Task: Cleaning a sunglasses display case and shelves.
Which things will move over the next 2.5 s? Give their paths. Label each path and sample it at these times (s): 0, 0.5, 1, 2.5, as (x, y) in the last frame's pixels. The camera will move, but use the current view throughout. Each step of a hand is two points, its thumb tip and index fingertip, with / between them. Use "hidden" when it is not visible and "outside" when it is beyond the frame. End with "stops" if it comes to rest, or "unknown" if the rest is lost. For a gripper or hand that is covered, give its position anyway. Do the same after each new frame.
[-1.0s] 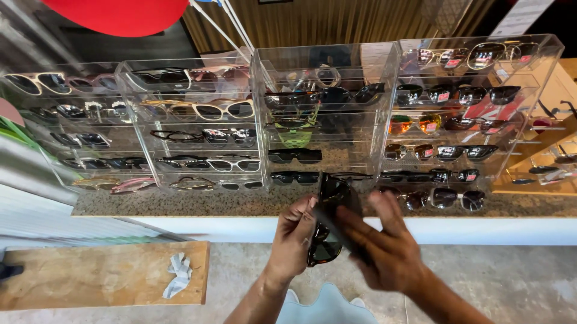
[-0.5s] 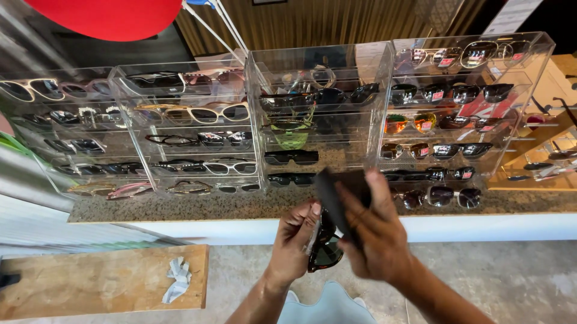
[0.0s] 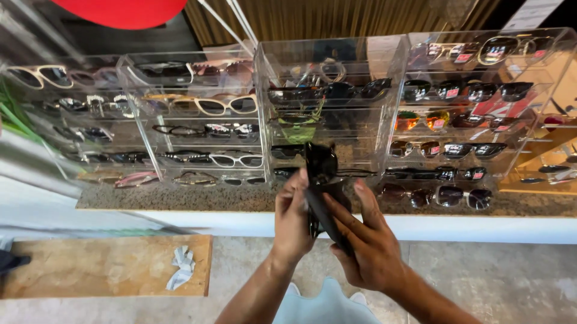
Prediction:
black sunglasses: (319, 187) (322, 182) (336, 190) (325, 173)
black cleaning cloth: (332, 214) (336, 224) (341, 197) (378, 201)
left hand: (306, 178)/(323, 189) (306, 173)/(323, 192) (318, 180)/(333, 195) (304, 174)/(320, 176)
right hand: (330, 244)/(328, 211) (337, 248)/(336, 219) (336, 225)/(337, 192) (389, 207)/(372, 212)

